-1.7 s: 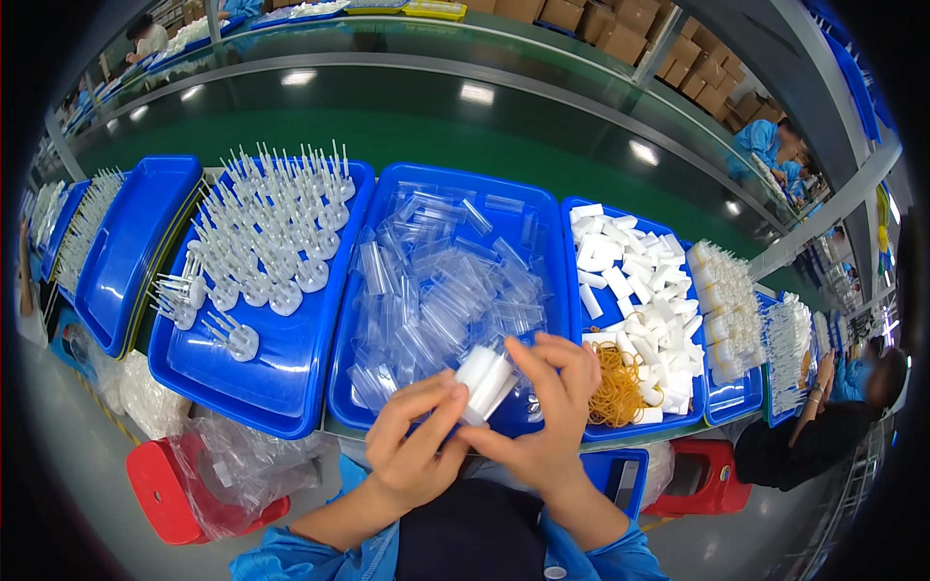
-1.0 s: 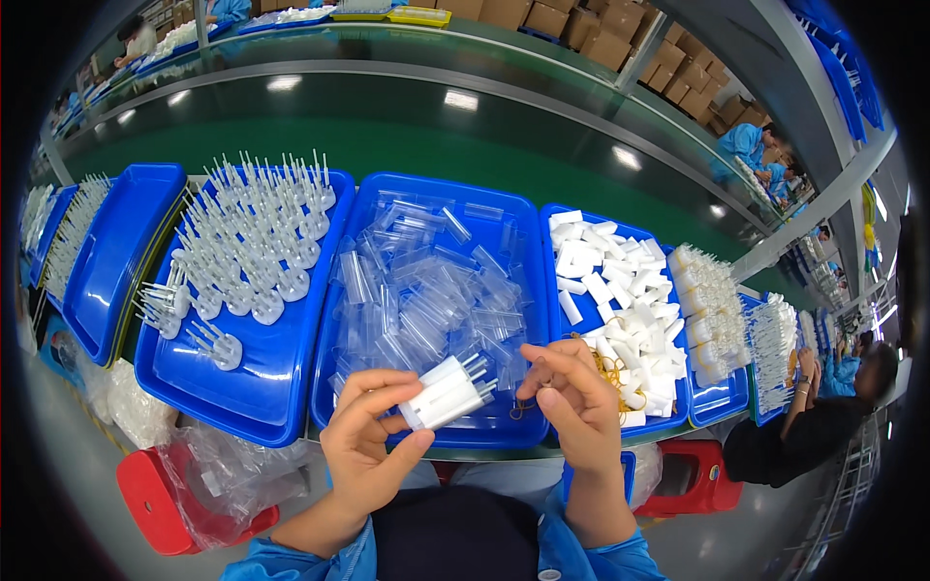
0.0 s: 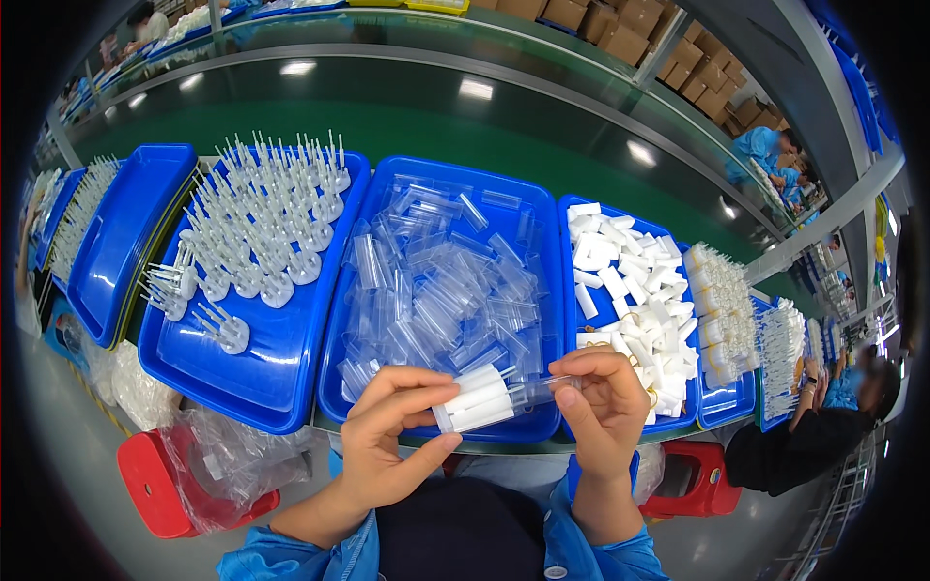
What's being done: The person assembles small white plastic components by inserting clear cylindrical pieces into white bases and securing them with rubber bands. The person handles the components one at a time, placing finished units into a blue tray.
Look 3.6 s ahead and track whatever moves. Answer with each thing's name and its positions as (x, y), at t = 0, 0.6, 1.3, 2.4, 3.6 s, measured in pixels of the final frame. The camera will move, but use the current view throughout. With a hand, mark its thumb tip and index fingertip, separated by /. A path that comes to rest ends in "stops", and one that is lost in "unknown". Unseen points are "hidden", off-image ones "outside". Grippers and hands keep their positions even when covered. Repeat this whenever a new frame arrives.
white pronged base with white inserts: (475, 399) (476, 408) (480, 393) (440, 372) (458, 391)
clear plastic sleeve: (541, 389) (534, 394) (516, 362) hidden hidden
clear plastic sleeve: hidden hidden hidden (521, 349) (563, 375)
left hand: (458, 441)/(453, 390) (467, 446)/(484, 399) (470, 426)/(477, 395) (429, 415)/(415, 371) (448, 428)/(441, 386)
right hand: (559, 391)/(565, 366) (551, 395)/(562, 372) (454, 423)/(542, 341) (518, 364)/(538, 353) (552, 386)/(561, 357)

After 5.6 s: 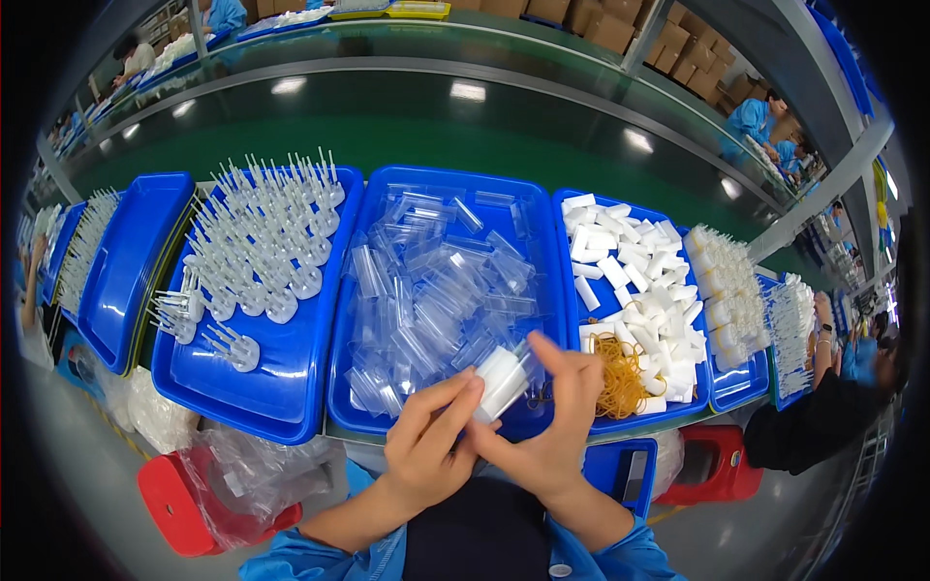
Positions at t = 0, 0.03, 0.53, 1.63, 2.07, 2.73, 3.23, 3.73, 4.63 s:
white pronged base with white inserts: (497, 383) (499, 383) (426, 352) (477, 398) (482, 401) (480, 406) (493, 400) (497, 386) (471, 403)
clear plastic sleeve: hidden hidden (511, 359) (565, 372) (542, 385) (533, 391) (537, 374) (510, 367) hidden
left hand: (489, 416)/(481, 382) (489, 415)/(481, 381) (423, 391)/(410, 352) (464, 433)/(458, 387) (463, 437)/(461, 392) (472, 443)/(490, 403) (487, 435)/(489, 393) (488, 420)/(477, 386) (454, 435)/(450, 377)
right hand: (472, 417)/(535, 345) (472, 417)/(533, 347) (516, 373)/(527, 340) (595, 357)/(583, 342) (570, 374)/(565, 357) (556, 383)/(554, 365) (514, 401)/(561, 340) (480, 423)/(530, 347) (538, 388)/(536, 380)

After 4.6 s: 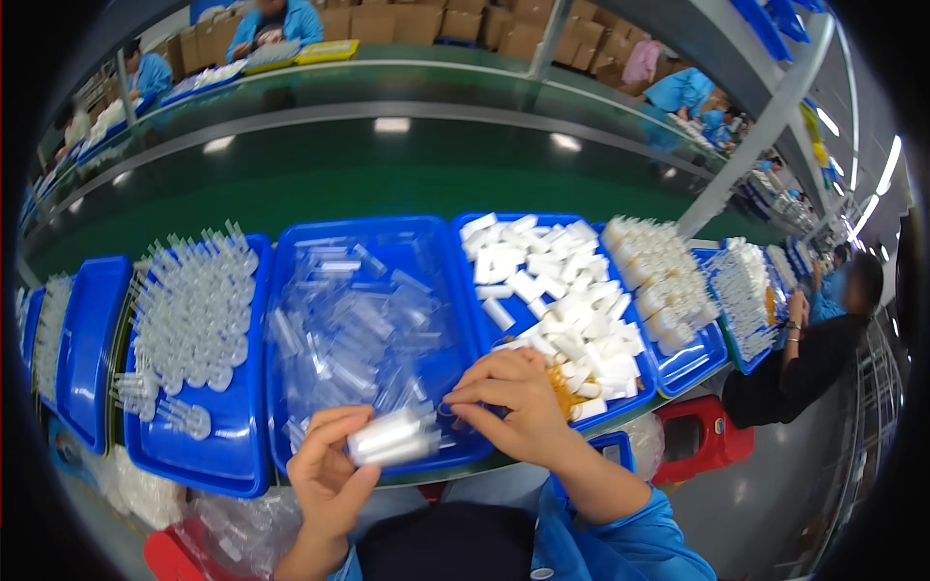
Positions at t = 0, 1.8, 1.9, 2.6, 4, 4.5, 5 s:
white pronged base with white inserts: (392, 437) (436, 438) (437, 430) (465, 442) (693, 358) (700, 338) hidden
yellow rubber band: (450, 414) (471, 417) (472, 417) (494, 427) hidden hidden hidden
left hand: (383, 469)/(367, 417) (411, 461)/(433, 408) (411, 457)/(424, 402) (414, 446)/(459, 405) (442, 478)/(431, 426) (416, 464)/(416, 437) (206, 436)/(176, 425)
right hand: (459, 413)/(455, 406) (533, 466)/(497, 398) (525, 465)/(489, 379) (587, 451)/(538, 478) (661, 346)/(690, 333) (691, 351)/(704, 324) (590, 289)/(586, 275)

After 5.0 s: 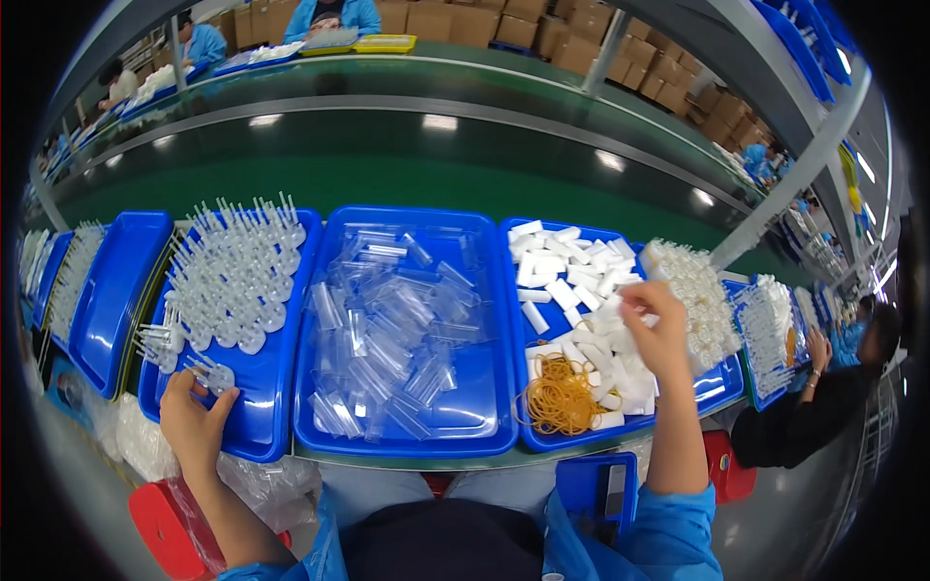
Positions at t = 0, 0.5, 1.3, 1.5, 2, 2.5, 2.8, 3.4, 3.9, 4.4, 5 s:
white pronged base: (215, 378) (261, 390) (444, 426) (446, 427) (456, 437) (429, 449) (439, 454) (438, 450) (418, 425) (421, 420) (424, 417)
white plastic insert: hidden (562, 295) (523, 402) (518, 412) (466, 439) (442, 443) (449, 450) (448, 448) (427, 423) (430, 419) (436, 422)
left hand: (225, 398)/(196, 382) (263, 403)/(240, 358) (427, 450)/(422, 400) (432, 453)/(422, 404) (450, 461)/(444, 414) (423, 472)/(398, 426) (430, 479)/(412, 433) (428, 477)/(409, 432) (417, 453)/(388, 413) (417, 451)/(392, 412) (414, 450)/(397, 412)
right hand: (627, 310)/(625, 295) (569, 301)/(568, 291) (545, 403)/(541, 399) (537, 415)/(534, 408) (492, 445)/(486, 432) (444, 527)/(441, 523) (435, 458)/(442, 458) (433, 447)/(440, 449) (580, 539)/(552, 530) (538, 256)/(540, 233) (568, 296)/(571, 282)

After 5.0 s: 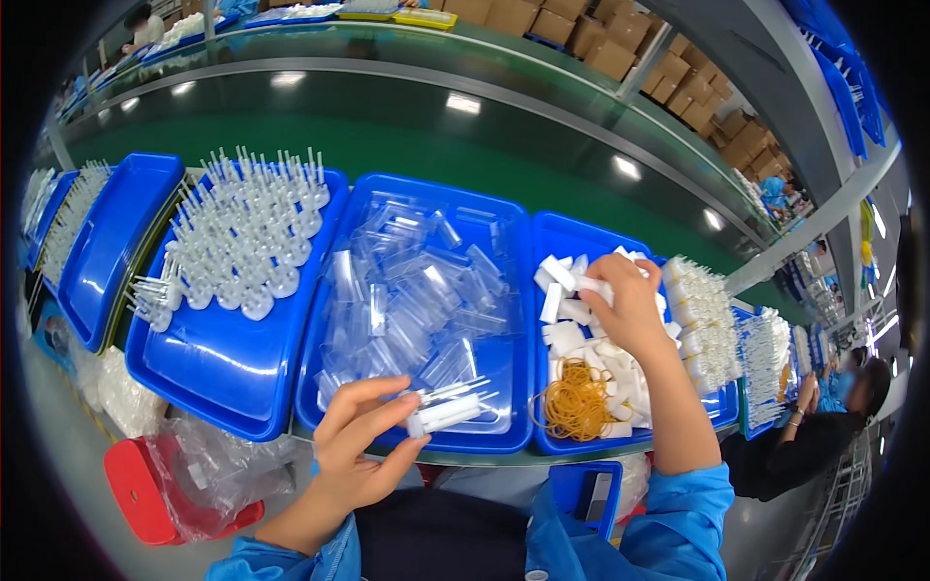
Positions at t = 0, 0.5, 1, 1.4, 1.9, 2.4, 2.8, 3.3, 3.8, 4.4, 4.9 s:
white pronged base: (440, 408) (450, 416) (456, 421) (464, 428) (460, 439) (463, 446) (452, 443) (446, 437) (428, 401) (438, 407) (446, 417)
white plastic insert: (450, 414) (463, 424) (467, 432) (474, 440) hidden hidden hidden hidden hidden hidden hidden
white plastic insert: (596, 288) (549, 370) (539, 401) (505, 422) (476, 444) (474, 447) (464, 443) (466, 437) (439, 406) (449, 414) (458, 428)
white plastic insert: (551, 302) (551, 302) (551, 302) (551, 302) (551, 302) (551, 302) (551, 302) (551, 302) (512, 311) (518, 382) (507, 408)
left hand: (423, 440)/(413, 400) (439, 442)/(426, 396) (439, 446)/(431, 397) (451, 452)/(447, 403) (449, 465)/(446, 412) (438, 467)/(440, 431) (429, 460)/(431, 431) (425, 454)/(425, 426) (420, 442)/(402, 395) (420, 435)/(413, 387) (423, 442)/(423, 396)
right hand: (587, 296)/(593, 281) (551, 377)/(564, 375) (555, 407)/(558, 395) (518, 435)/(529, 423) (486, 456)/(498, 436) (486, 442)/(496, 421) (474, 440)/(484, 421) (465, 439)/(479, 410) (520, 333)/(531, 310) (532, 387)/(527, 375) (520, 415)/(514, 394)

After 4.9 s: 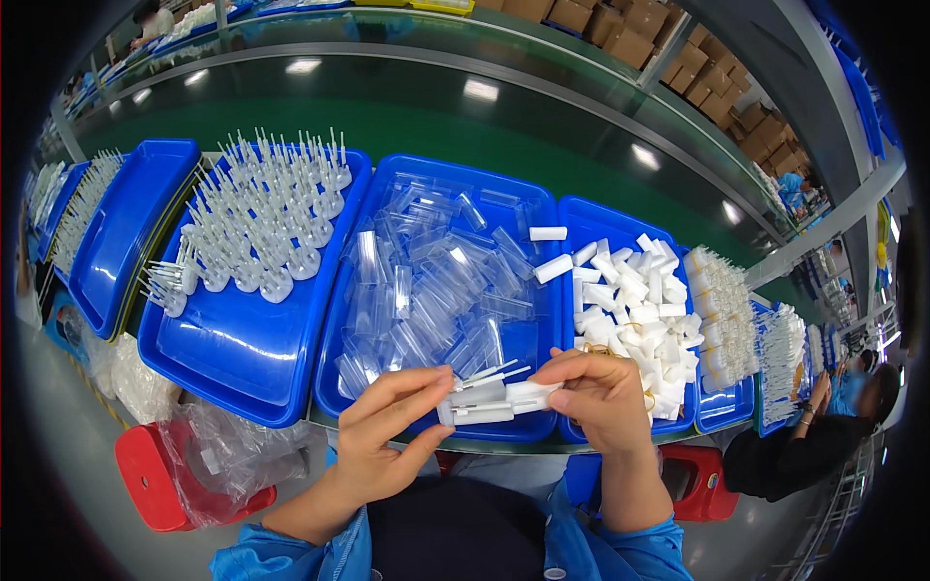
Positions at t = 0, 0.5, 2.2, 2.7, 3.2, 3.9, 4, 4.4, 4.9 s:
white plastic insert: (530, 395) (528, 415) (482, 410) hidden hidden hidden hidden hidden hidden
white plastic insert: (552, 267) (552, 267) (541, 382) (513, 404) (472, 398) (471, 403) (472, 403) (474, 409) (471, 414)
white plastic insert: (548, 232) (548, 232) (548, 232) (548, 232) (548, 232) (545, 326) (546, 336) (527, 387) (516, 395)
left hand: (447, 428)/(450, 381) (451, 437)/(457, 384) (454, 432)/(445, 379) (463, 442)/(464, 385) (445, 427)/(443, 380) (445, 421)/(431, 375) (445, 421)/(433, 375) (447, 428)/(437, 381) (447, 434)/(447, 388)
right hand: (547, 402)/(542, 381) (543, 415)/(540, 398) (549, 397)/(556, 380) (518, 418)/(525, 396) (543, 339)/(534, 323) (557, 341)/(566, 330) (554, 353)/(562, 341) (543, 392)/(542, 375) (532, 396)/(525, 373)

